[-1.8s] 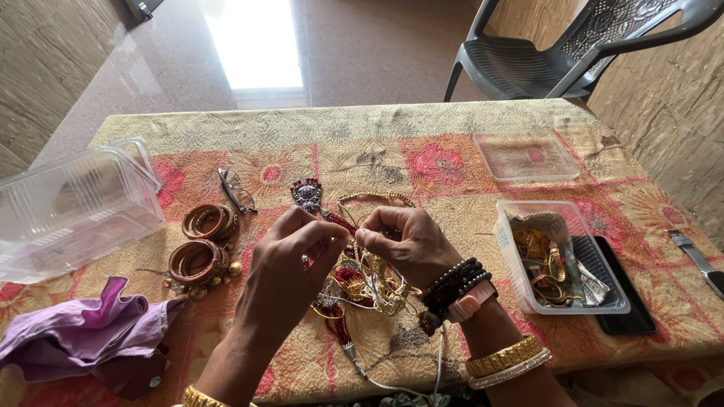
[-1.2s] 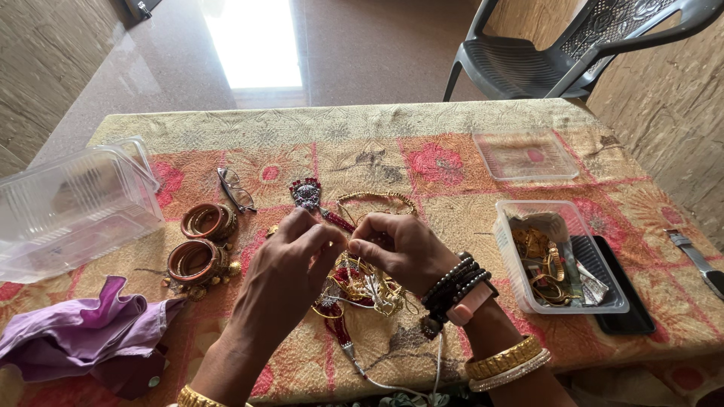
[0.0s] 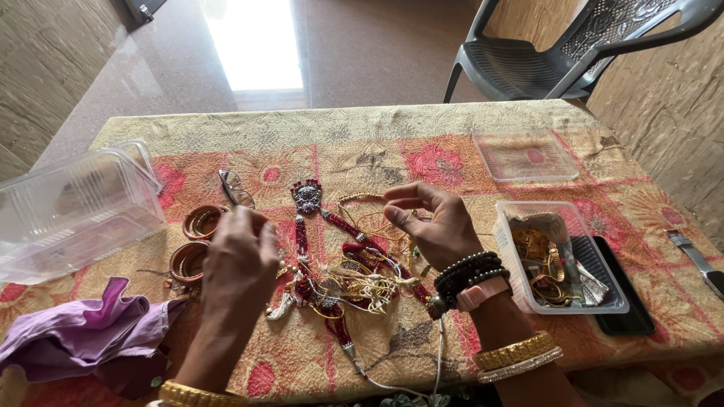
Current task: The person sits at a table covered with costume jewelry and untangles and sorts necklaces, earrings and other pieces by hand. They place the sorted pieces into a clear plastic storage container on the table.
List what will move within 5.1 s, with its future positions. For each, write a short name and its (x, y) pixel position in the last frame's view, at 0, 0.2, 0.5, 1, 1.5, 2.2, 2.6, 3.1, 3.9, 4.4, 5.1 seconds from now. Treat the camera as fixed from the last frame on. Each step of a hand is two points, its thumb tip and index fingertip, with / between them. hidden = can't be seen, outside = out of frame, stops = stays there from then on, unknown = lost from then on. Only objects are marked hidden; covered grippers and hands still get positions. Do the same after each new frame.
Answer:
left hand: (267, 226)/(264, 229) (248, 205)/(252, 201) (251, 198)/(259, 194) (296, 223)/(298, 224) (273, 213)/(282, 222) (257, 201)/(263, 219) (204, 199)/(207, 216) (287, 222)/(283, 247) (315, 245)/(325, 247) (317, 243)/(313, 232) (338, 256)/(329, 253)
right hand: (388, 211)/(390, 202) (390, 228)/(394, 218) (346, 273)/(345, 269) (381, 203)/(381, 205) (351, 230)/(348, 229) (319, 282)/(315, 274) (380, 225)/(383, 225) (443, 180)/(440, 178) (340, 264)/(328, 253) (348, 249)/(343, 252) (348, 245)/(345, 248)

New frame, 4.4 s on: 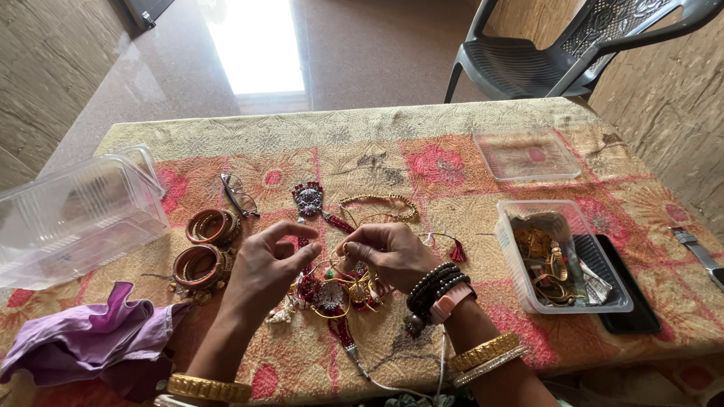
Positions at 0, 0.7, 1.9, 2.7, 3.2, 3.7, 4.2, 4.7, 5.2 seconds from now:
small gold piece with thin chain: (336, 251) (341, 248) (338, 246) (337, 242) (339, 256) (313, 234) (304, 205) (288, 232) (327, 238)
left hand: (318, 245)/(314, 235) (338, 258)/(330, 256) (337, 250)/(332, 246) (331, 249)/(327, 241) (342, 262)/(326, 262) (304, 228)/(304, 226) (288, 208)/(293, 200) (269, 217)/(268, 217) (323, 251)/(335, 260)
right hand: (349, 251)/(344, 254) (349, 247)/(346, 251) (343, 248)/(346, 248) (344, 245)/(348, 247) (342, 256)/(349, 258) (375, 271)/(378, 251) (324, 268)/(325, 268) (351, 244)/(339, 234) (329, 237)/(327, 225)

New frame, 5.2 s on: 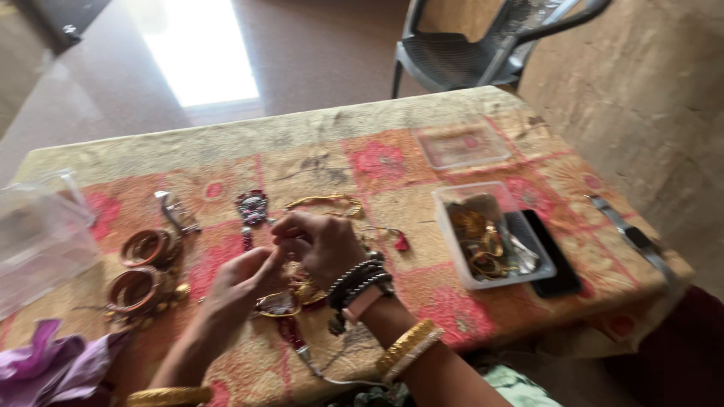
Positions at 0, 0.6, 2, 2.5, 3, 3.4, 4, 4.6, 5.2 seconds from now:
gold necklace with cord and red tassel: (303, 288) (303, 288) (303, 288) (303, 288) (303, 288) (309, 282) (317, 274) (327, 246) (284, 238)
small gold piece with thin chain: (278, 242) (249, 223) hidden hidden hidden hidden hidden hidden hidden
left hand: (276, 255)/(292, 263) (190, 270)/(196, 276) (265, 216)/(260, 200) (259, 259)/(262, 237) (307, 272)/(311, 261) (315, 270)/(318, 243) (287, 261)/(285, 262) (289, 229)/(297, 222) (245, 225)/(251, 215)
right hand: (278, 240)/(275, 229) (256, 219)/(246, 216) (274, 241)/(283, 220) (286, 273)/(271, 223) (333, 269)/(320, 263) (317, 281)/(316, 280) (316, 243)/(310, 243) (315, 235)/(302, 230) (306, 246)/(298, 286)

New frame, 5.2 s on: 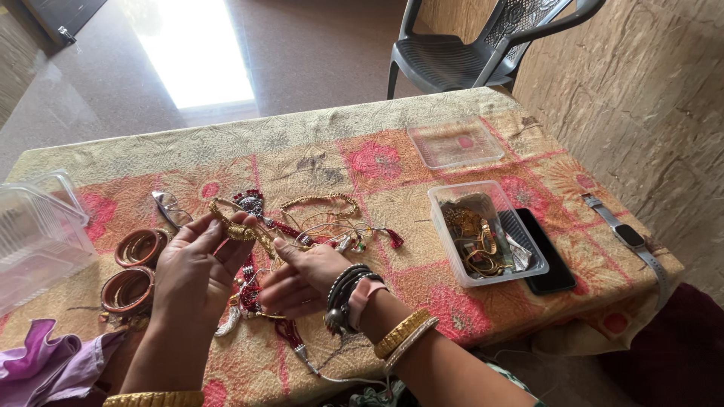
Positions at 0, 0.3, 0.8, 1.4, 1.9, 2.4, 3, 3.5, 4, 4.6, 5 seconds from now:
gold necklace with cord and red tassel: (243, 231) (258, 239) (263, 240) (306, 258) (334, 249) (312, 257) (342, 226) (346, 231) (346, 248) (288, 238) (291, 243)
left hand: (213, 222)/(219, 212) (210, 225)/(221, 215) (213, 220)/(211, 202) (223, 223)/(232, 217) (200, 214)/(212, 213) (282, 258)/(284, 223) (223, 229)/(228, 239) (226, 253)/(222, 251) (263, 244)/(266, 236) (268, 243)/(274, 226) (286, 247)/(282, 238)
right hand: (278, 241)/(271, 283) (288, 229)/(281, 227) (301, 214)/(295, 205) (301, 230)/(295, 237) (330, 206)/(316, 210) (300, 242)/(292, 233) (354, 202)/(346, 197) (374, 205)/(372, 205) (377, 237)/(379, 231) (294, 236)/(294, 236) (298, 249)/(304, 251)

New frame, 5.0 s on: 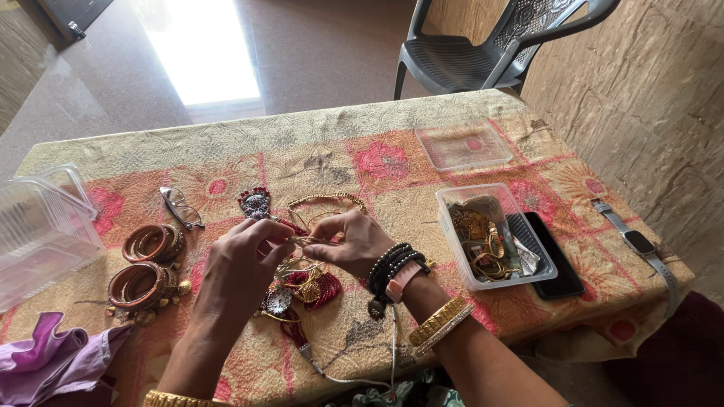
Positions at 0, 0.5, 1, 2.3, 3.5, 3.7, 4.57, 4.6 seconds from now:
gold necklace with cord and red tassel: (299, 244) (297, 230) (298, 224) (296, 219) (299, 225) (299, 228) (324, 235) (324, 235)
left hand: (293, 248)/(289, 239) (267, 224)/(266, 222) (278, 248)/(265, 233) (229, 210)/(235, 219) (227, 208)/(230, 230) (244, 229)/(223, 252) (162, 199)/(170, 204) (159, 197)/(168, 200)
right hand: (304, 250)/(311, 252) (319, 220)/(320, 227) (328, 202)/(325, 214) (335, 205)/(337, 213) (333, 206)/(338, 213) (340, 202)/(348, 206) (350, 219)/(343, 221) (350, 218)/(342, 220)

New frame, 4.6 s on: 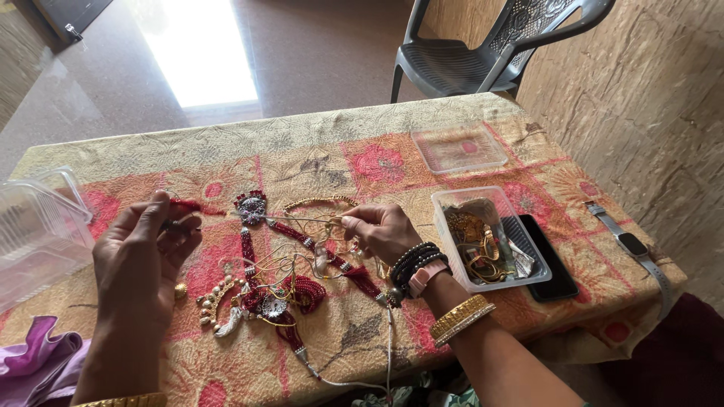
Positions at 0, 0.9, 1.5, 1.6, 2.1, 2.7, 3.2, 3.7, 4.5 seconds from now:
gold necklace with cord and red tassel: (322, 237) (327, 234) (321, 243) (319, 245) (319, 247) (320, 254) (340, 238) (339, 225) (272, 234)
left hand: (158, 200)/(166, 203) (299, 225)/(313, 216) (320, 256)/(312, 235) (319, 254)/(311, 235) (317, 260)/(302, 257) (315, 260)/(315, 242) (178, 219)/(183, 218) (309, 257)/(301, 220) (148, 216)/(149, 207)
right hand: (348, 221)/(340, 222) (340, 224)/(333, 215) (326, 236)/(319, 233) (322, 244)/(316, 240) (326, 253)/(319, 239) (320, 244)/(319, 241) (361, 212)/(344, 212) (353, 205)/(334, 209) (315, 265)/(314, 265)

